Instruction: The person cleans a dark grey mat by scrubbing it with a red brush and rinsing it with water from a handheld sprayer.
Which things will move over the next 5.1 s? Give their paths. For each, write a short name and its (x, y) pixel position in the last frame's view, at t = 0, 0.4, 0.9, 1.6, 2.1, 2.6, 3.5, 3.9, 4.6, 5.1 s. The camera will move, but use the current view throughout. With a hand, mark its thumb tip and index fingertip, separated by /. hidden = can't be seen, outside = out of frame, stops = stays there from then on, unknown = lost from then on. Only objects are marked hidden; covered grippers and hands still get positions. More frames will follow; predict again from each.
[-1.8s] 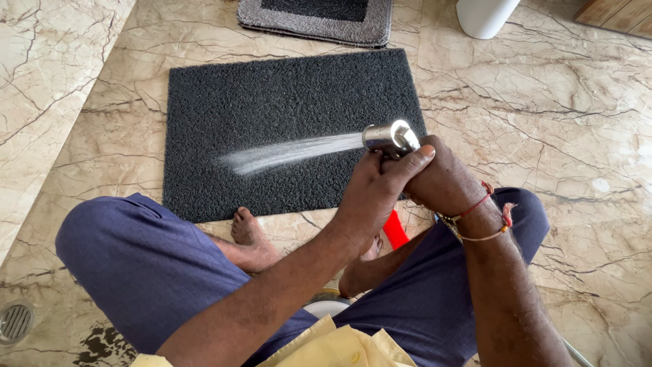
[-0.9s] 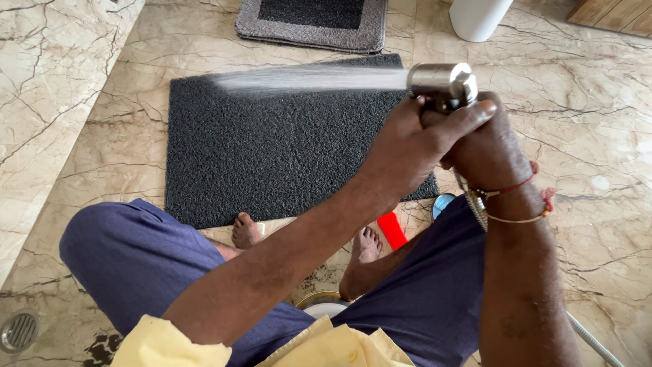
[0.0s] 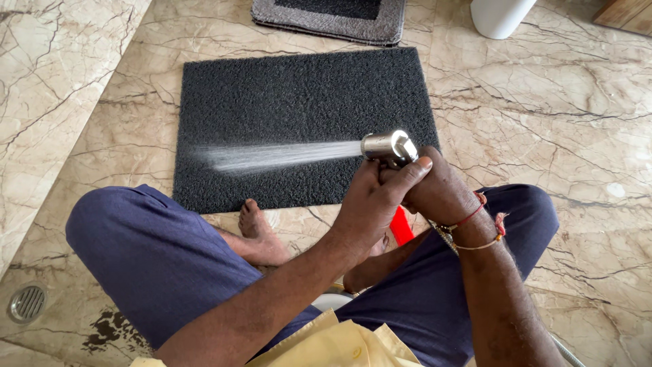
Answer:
chrome handheld sprayer: (391, 149) (378, 164) (413, 174) (516, 182) (577, 188) (610, 142) (601, 47) (591, 82) (572, 178) (558, 179)
left hand: (423, 164)/(414, 168) (406, 174)/(405, 176) (442, 183)/(445, 187) (556, 199)/(547, 212) (631, 210)/(615, 223) outside/(646, 179) (649, 61)/(628, 76) (641, 96)/(637, 106) (616, 191)/(606, 205) (600, 185)/(597, 201)
right hand: (390, 182)/(388, 184) (379, 193)/(379, 196) (425, 209)/(419, 207) (508, 211)/(507, 219) (561, 222)/(558, 227) (582, 175)/(582, 180) (580, 71)/(583, 67) (566, 115)/(576, 112) (560, 207)/(562, 195) (559, 225)/(554, 213)

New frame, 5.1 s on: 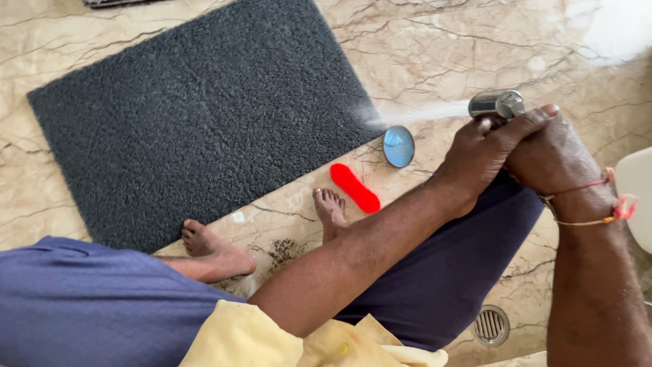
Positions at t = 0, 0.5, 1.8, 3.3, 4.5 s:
chrome handheld sprayer: (498, 107) (449, 137) (378, 138) (505, 75) (365, 96)
left hand: (545, 116)/(543, 129) (494, 141)/(490, 150) (407, 165)/(402, 182) (534, 118)/(519, 109) (395, 116)/(406, 123)
right hand: (509, 148)/(501, 136) (469, 172)/(450, 159) (387, 163)/(390, 163) (509, 73)/(529, 61) (370, 138)/(358, 115)

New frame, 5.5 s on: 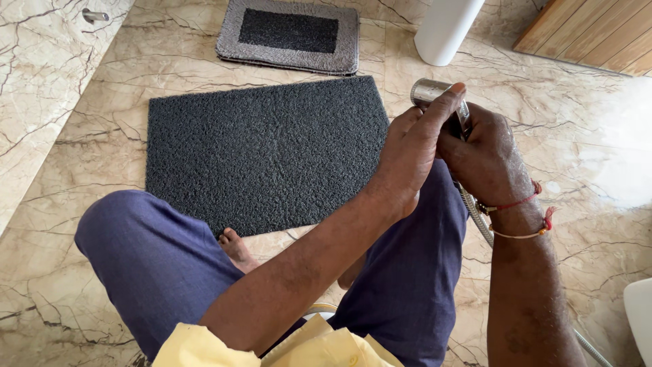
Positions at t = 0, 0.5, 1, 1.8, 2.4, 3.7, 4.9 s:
chrome handheld sprayer: (444, 101) (439, 101) (432, 106) (446, 105) (449, 107) (451, 139) (437, 168)
left hand: (453, 94)/(459, 120) (448, 94)/(453, 119) (440, 97)/(450, 119) (457, 90)/(454, 116) (459, 88)/(453, 113) (453, 145)/(451, 148) (438, 171)/(434, 176)
right hand: (430, 128)/(433, 128) (429, 127)/(427, 126) (423, 130)/(421, 129) (435, 124)/(448, 131) (436, 132)/(455, 142) (448, 154)/(457, 153) (436, 183)/(442, 183)

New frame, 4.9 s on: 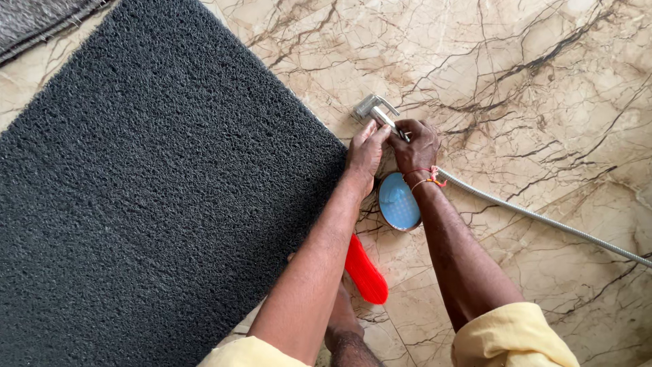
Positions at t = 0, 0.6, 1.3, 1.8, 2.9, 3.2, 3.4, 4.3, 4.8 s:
red scrub brush: (365, 269) (365, 269) (365, 269) (357, 276) (405, 199) (412, 179) (414, 177) (395, 190) (395, 190)
small round dish with blue soap: (399, 202) (399, 202) (399, 202) (399, 202) (407, 200) (413, 182) (414, 181) (391, 187) (391, 187)
left hand: (386, 126)/(381, 119) (370, 141)/(361, 133) (326, 246)/(327, 240) (347, 266)/(337, 261) (403, 207)/(384, 195) (414, 190)/(388, 180) (416, 186)/(392, 174) (244, 260)/(256, 241) outside/(135, 327)
right hand: (389, 135)/(397, 127) (370, 176)/(382, 167) (351, 254)/(362, 232) (353, 300)/(372, 270) (399, 215)/(430, 182) (409, 197)/(434, 164) (409, 193)/(438, 161) (277, 258)/(284, 230) (153, 326)/(150, 269)

